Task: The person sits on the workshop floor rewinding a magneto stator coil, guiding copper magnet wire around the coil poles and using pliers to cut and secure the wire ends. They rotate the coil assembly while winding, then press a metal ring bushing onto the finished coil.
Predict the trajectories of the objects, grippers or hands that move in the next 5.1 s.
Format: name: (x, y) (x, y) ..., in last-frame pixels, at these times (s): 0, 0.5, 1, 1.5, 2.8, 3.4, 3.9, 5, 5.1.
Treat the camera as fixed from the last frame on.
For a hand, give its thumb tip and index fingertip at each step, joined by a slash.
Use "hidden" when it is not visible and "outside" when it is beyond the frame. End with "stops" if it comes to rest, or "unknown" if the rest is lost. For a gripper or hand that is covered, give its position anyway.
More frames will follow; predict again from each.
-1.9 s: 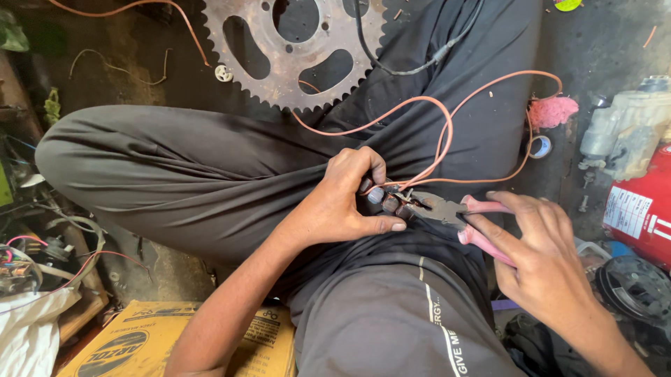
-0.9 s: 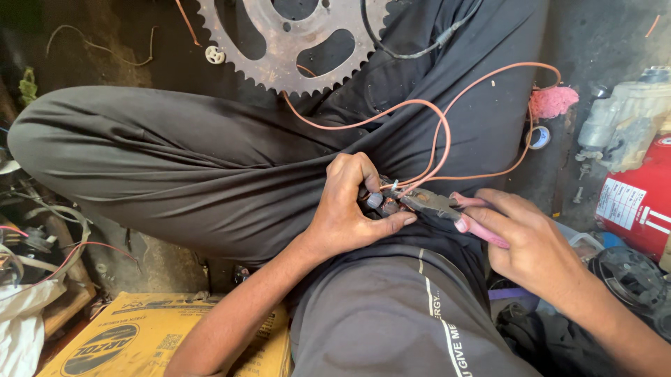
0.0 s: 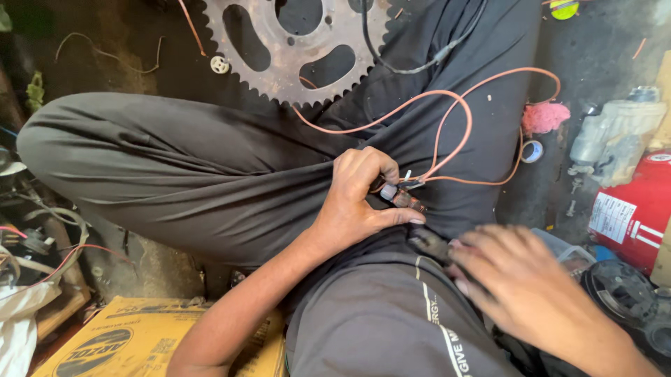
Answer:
magneto stator coil with orange leads: (394, 195) (393, 203) (398, 214) (402, 212) (398, 210) (386, 212) (391, 217) (398, 205) (394, 200)
left hand: (421, 222)/(389, 181) (398, 226)/(400, 191) (401, 224)/(408, 198) (400, 220)/(408, 195) (392, 219)/(394, 184) (389, 252)/(384, 222) (375, 226)/(382, 223) (388, 237)/(397, 208) (381, 228)/(391, 205)
right hand: (465, 284)/(451, 248) (420, 221)/(419, 204) (418, 230)/(419, 212) (408, 234)/(414, 227) (401, 234)/(395, 231) (397, 243)/(399, 249) (400, 243)/(405, 242) (443, 254)/(448, 243) (436, 252)/(437, 235)

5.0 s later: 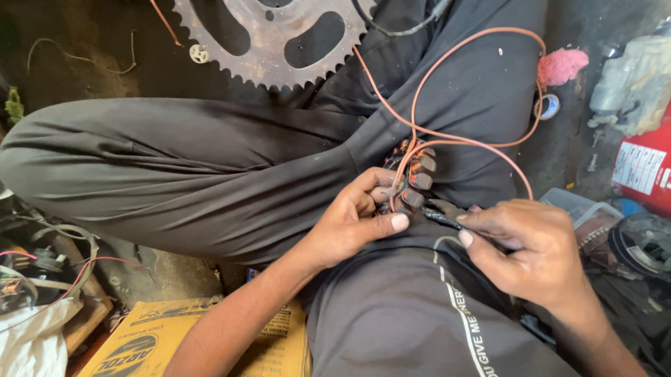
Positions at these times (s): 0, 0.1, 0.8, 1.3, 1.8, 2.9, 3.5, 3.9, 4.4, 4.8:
left hand: (403, 220)/(408, 188) (394, 212)/(402, 186) (398, 219)/(398, 198) (414, 231)/(415, 195) (404, 205)/(409, 179) (425, 225)/(423, 183) (402, 208)/(402, 179) (420, 226)/(406, 193) (397, 196)/(400, 184) (404, 184)/(407, 171)
right hand: (464, 232)/(468, 220) (456, 231)/(455, 213) (445, 247)/(449, 230) (468, 235)/(464, 222) (478, 258)/(474, 247) (443, 227)/(440, 210) (437, 217)/(433, 207) (432, 232)/(453, 236) (423, 224)/(423, 210) (422, 221)/(426, 208)

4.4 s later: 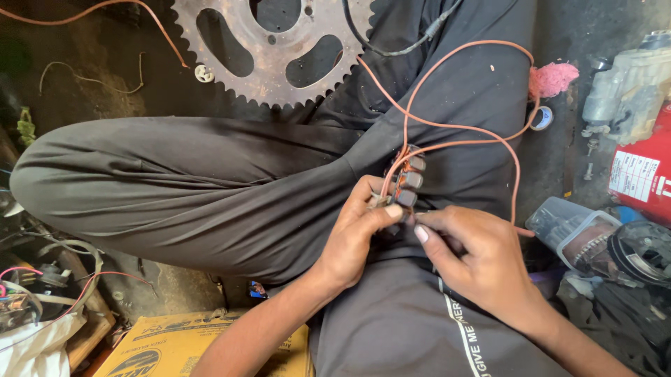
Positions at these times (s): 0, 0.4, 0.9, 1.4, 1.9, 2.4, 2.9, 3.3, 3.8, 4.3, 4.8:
magneto stator coil with orange leads: (402, 192) (407, 184) (421, 178) (426, 175) (422, 176) (414, 178) (400, 184) (417, 195) (412, 191) (407, 190) (400, 187)
left hand: (396, 208)/(399, 196) (402, 196)/(406, 183) (434, 203)/(434, 178) (447, 234)/(438, 164) (455, 240)/(440, 171) (427, 200)/(422, 189) (388, 193)/(391, 190) (413, 231)/(402, 211) (435, 228)/(426, 206) (437, 228)/(425, 201) (430, 225)/(419, 199)
right hand: (422, 235)/(422, 222) (421, 232)/(425, 219) (452, 231)/(450, 214) (477, 225)/(467, 196) (478, 186)/(479, 173) (454, 197)/(458, 188) (424, 214)/(416, 202) (440, 216)/(451, 202) (464, 222)/(464, 211) (463, 216)/(455, 214) (444, 212)/(442, 206)

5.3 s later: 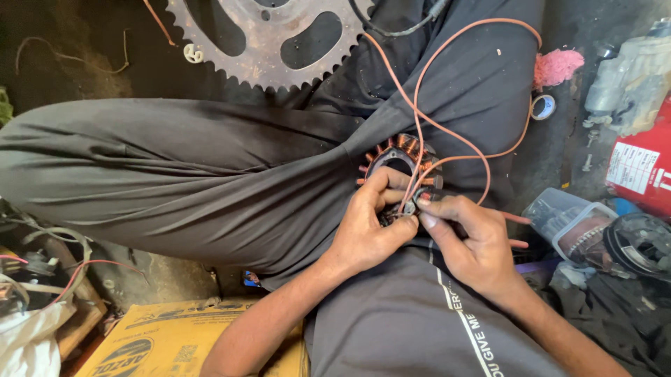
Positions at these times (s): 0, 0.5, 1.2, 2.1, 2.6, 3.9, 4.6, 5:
magneto stator coil with orange leads: (399, 179) (404, 177) (399, 183) (401, 164) (401, 177) (442, 179) (415, 151) (424, 160)
pink-handled pliers: (501, 228) (501, 228) (501, 228) (501, 228) (501, 228) (562, 242) (642, 186) (563, 173)
left hand: (412, 221)/(414, 190) (403, 214)/(406, 191) (395, 203)/(391, 190) (383, 179)/(392, 158) (367, 180)/(394, 172) (455, 235)/(468, 172) (455, 189)/(462, 150) (470, 196)/(465, 152)
right hand: (428, 219)/(425, 209) (426, 222)/(432, 216) (412, 214)/(416, 204) (415, 182)/(442, 196) (426, 201)/(453, 215) (602, 305)/(580, 261) (662, 216)/(658, 180) (583, 201)/(586, 162)

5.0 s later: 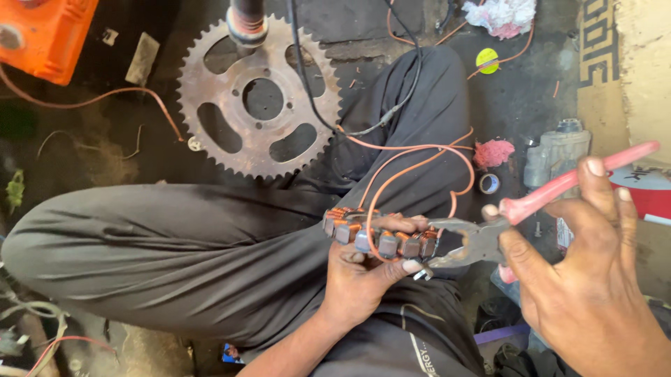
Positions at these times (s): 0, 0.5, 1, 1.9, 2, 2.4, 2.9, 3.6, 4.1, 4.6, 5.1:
magneto stator coil with orange leads: (380, 235) (384, 235) (382, 232) (382, 229) (382, 231) (381, 231) (382, 231) (352, 210) (359, 211) (347, 214) (349, 211)
pink-handled pliers: (495, 242) (487, 253) (482, 257) (474, 255) (474, 255) (472, 257) (474, 256) (411, 275) stops
left hand: (417, 263)/(410, 228) (422, 269)/(416, 232) (419, 266)/(414, 228) (420, 257)/(412, 226) (418, 257)/(412, 226) (415, 259)/(409, 227) (414, 260)/(411, 229) (359, 219)/(365, 198) (372, 243)/(374, 201) (354, 237)/(356, 198) (358, 226)/(355, 201)
right hand: (508, 265)/(502, 234) (518, 276)/(508, 239) (509, 264)/(505, 234) (503, 277)/(506, 238) (507, 274)/(507, 237) (498, 282)/(502, 241) (498, 273)/(507, 236) (425, 297)/(431, 270) (397, 236)/(402, 226) (378, 227)/(386, 229) (383, 221)/(385, 221)

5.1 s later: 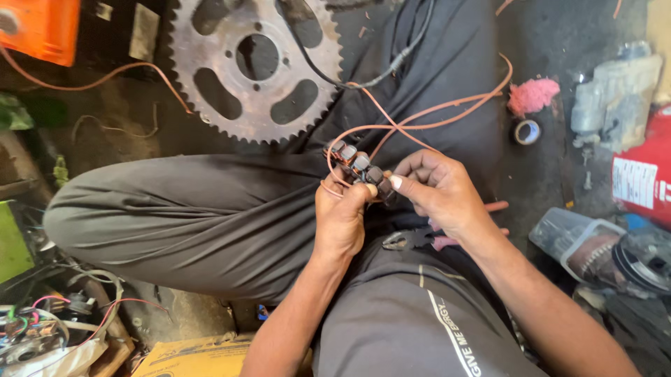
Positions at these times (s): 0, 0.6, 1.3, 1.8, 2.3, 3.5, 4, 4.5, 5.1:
magneto stator coil with orange leads: (361, 172) (360, 167) (378, 158) (377, 160) (342, 169) (352, 261) (345, 275) (303, 234) (364, 182)
left hand: (370, 187)/(366, 161) (375, 173)/(371, 157) (383, 187)/(407, 140) (404, 184)/(409, 141) (381, 186)/(385, 178) (345, 294)/(343, 288) (359, 302)/(321, 242) (217, 315)/(191, 212) (167, 331)/(170, 192)
right hand: (397, 180)/(400, 180) (382, 213)/(383, 199) (386, 209)/(385, 194) (402, 201)/(398, 187) (409, 208)/(402, 189) (356, 249)/(349, 243) (345, 229)/(351, 229) (304, 157)/(297, 163) (422, 115)/(388, 122)

